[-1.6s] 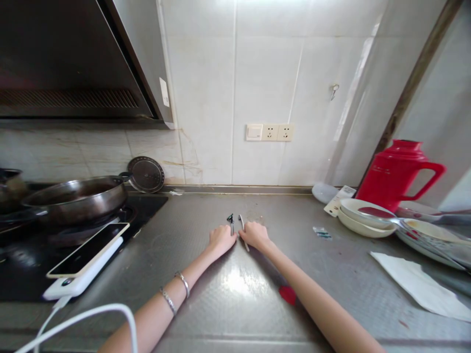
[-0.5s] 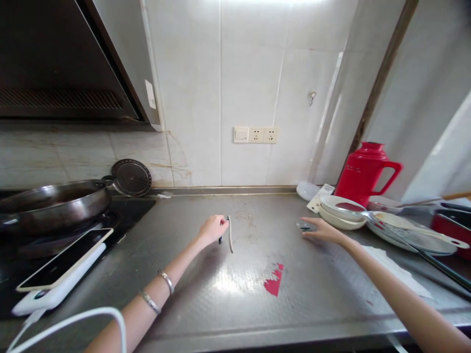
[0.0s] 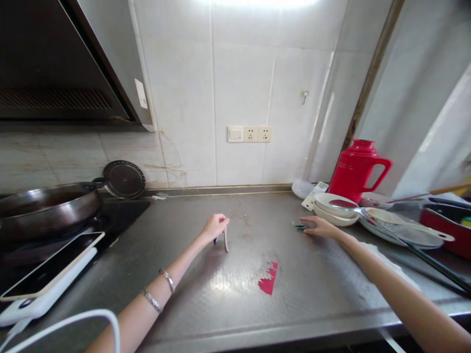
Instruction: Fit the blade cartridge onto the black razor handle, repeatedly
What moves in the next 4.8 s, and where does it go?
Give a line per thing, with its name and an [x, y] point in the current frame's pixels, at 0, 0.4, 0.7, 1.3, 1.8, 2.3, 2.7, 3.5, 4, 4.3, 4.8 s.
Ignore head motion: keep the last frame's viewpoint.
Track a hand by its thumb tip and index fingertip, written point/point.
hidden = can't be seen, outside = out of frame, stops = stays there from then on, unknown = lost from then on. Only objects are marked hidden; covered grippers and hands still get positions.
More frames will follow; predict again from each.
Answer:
clear cartridge case: [300, 227] [296, 221] [274, 217] [240, 234] [232, 224] stops
left hand: [228, 220]/[228, 227] [228, 220]/[227, 223] [236, 233]/[235, 219] [239, 245]/[237, 230] [233, 230]/[231, 223] [232, 231]/[229, 224] [229, 230]/[228, 216] [200, 230]/[203, 223] [201, 229]/[202, 223] [202, 227]/[202, 221] [218, 222]/[213, 223]
right hand: [304, 230]/[298, 220] [300, 226]/[296, 212] [279, 223]/[275, 206] [247, 245]/[240, 222] [261, 240]/[253, 231] [262, 240]/[253, 228] [263, 232]/[255, 224] [266, 223]/[260, 220] stops

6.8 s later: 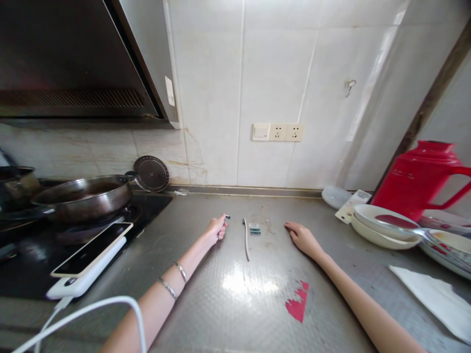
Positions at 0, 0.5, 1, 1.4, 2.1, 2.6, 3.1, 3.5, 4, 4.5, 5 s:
black razor handle: [222, 227] [223, 221] [236, 220] [237, 221] [239, 222] [241, 224] [232, 217] [225, 212] [228, 214] [229, 214] [226, 217]
white toothbrush: [246, 239] [246, 239] [246, 239] [246, 239] [246, 239] [246, 239] [246, 239] [246, 239] [246, 239] [245, 234] [267, 214]
dark blade cartridge: [227, 217] [227, 208] [239, 209] [239, 210] [240, 212] [244, 215] [244, 216] hidden hidden hidden [228, 217]
left hand: [224, 214]/[225, 225] [225, 209]/[226, 222] [237, 214]/[237, 230] [238, 215]/[238, 231] [240, 218]/[238, 233] [243, 221]/[240, 236] [232, 212]/[233, 227] [225, 207]/[229, 221] [229, 208]/[231, 222] [230, 208]/[231, 223] [226, 208]/[233, 216]
right hand: [292, 232]/[284, 226] [292, 231]/[284, 226] [249, 205]/[242, 206] [246, 212]/[241, 211] [247, 214]/[245, 213] [250, 217]/[249, 215] [248, 215]/[247, 215] [234, 217]/[230, 218] [247, 218]/[247, 215] [246, 239]/[244, 229] [269, 219]/[267, 210]

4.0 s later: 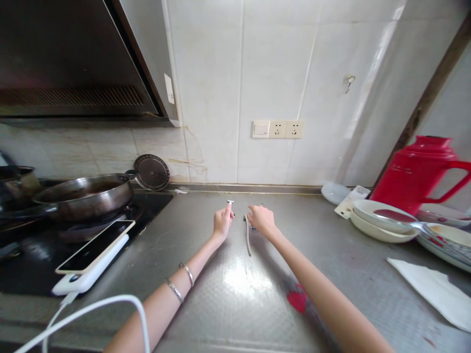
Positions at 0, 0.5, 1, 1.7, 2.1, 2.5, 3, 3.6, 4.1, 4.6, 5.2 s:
black razor handle: [229, 211] [230, 210] [227, 213] [237, 214] [243, 217] [246, 220] stops
white toothbrush: [247, 236] [246, 230] [268, 209] [277, 198] [269, 209] [274, 211] [273, 210] [270, 213] [271, 213] [270, 211] [267, 211]
left hand: [230, 204]/[232, 218] [231, 205]/[233, 219] [227, 205]/[234, 213] [243, 213]/[241, 211] [250, 218]/[244, 217] [254, 221]/[247, 221] stops
right hand: [248, 214]/[247, 212] [247, 235]/[245, 225] [270, 215]/[268, 206] [283, 205]/[277, 202] [273, 205]/[273, 220] [279, 208]/[282, 222] [279, 207]/[282, 222] [274, 209]/[278, 224] [276, 209]/[278, 223] [275, 206]/[279, 221] [272, 206]/[277, 220]

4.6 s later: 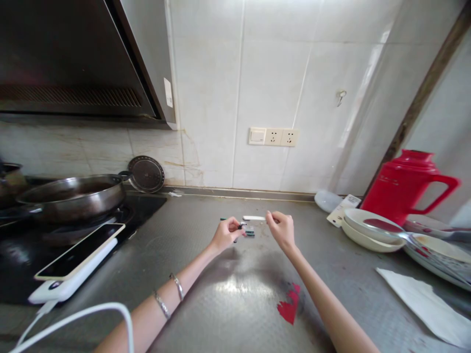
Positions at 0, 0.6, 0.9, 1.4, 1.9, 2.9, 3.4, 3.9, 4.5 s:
black razor handle: [239, 227] [239, 227] [238, 226] [238, 225] [238, 226] [238, 226] [237, 224] [237, 224] [229, 215]
white toothbrush: [263, 219] [260, 219] [259, 219] [260, 218] [261, 219] [257, 220] [261, 219] [262, 221] [254, 225]
left hand: [247, 231]/[239, 230] [246, 231]/[239, 229] [246, 230]/[238, 228] [246, 230]/[238, 229] [245, 230]/[238, 229] [245, 230]/[237, 229] [244, 228]/[237, 227] [244, 227]/[237, 225] [230, 217]/[235, 220]
right hand: [269, 213]/[272, 228] [265, 212]/[270, 228] [265, 211]/[269, 226] [265, 212]/[270, 227] [266, 212]/[270, 228] [264, 213]/[268, 228] [266, 213]/[270, 228] [265, 216]/[267, 232] [252, 227]/[250, 219]

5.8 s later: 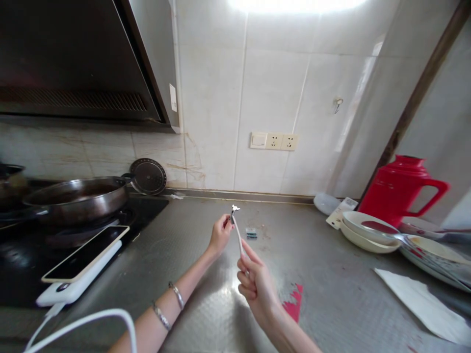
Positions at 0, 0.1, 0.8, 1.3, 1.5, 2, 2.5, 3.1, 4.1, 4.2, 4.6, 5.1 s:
black razor handle: [231, 217] [230, 217] [233, 217] [232, 216] [234, 218] [235, 218] [232, 219] [232, 223] [237, 228] [236, 229] [238, 230] [240, 234]
white toothbrush: [240, 242] [246, 236] [243, 242] [245, 243] [249, 227] [247, 237] [240, 245] [262, 213] [260, 220] stops
left hand: [234, 220]/[235, 223] [233, 219]/[234, 223] [236, 220]/[237, 224] [235, 220]/[236, 224] [237, 221]/[238, 227] [238, 222]/[239, 227] [237, 223]/[238, 223] [235, 219]/[239, 218] [242, 225]/[240, 228] [242, 226]/[241, 229] [243, 225]/[245, 230] [245, 227]/[247, 233]
right hand: [245, 247]/[243, 234] [246, 244]/[245, 231] [245, 249]/[246, 236] [244, 251]/[246, 238] [248, 241]/[249, 229] [247, 244]/[249, 232] [241, 250]/[245, 236] [263, 218]/[255, 230] [265, 217]/[268, 232] stops

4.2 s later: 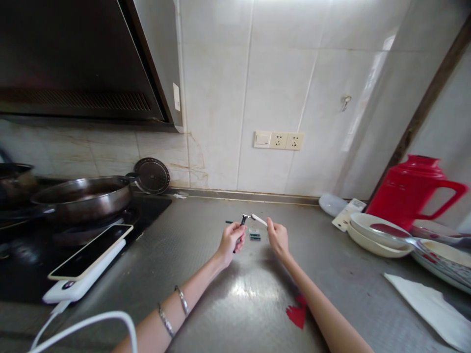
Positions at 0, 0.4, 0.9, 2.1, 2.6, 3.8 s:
black razor handle: [240, 230] [242, 232] [243, 236] [243, 224] [244, 226] [237, 219]
white toothbrush: [265, 223] [266, 224] [266, 223] [275, 218] [275, 220] [248, 233]
right hand: [269, 219]/[273, 235] [269, 219]/[273, 234] [270, 220]/[271, 235] [279, 213]/[287, 228] [280, 212]/[289, 229] [248, 236]/[245, 243]

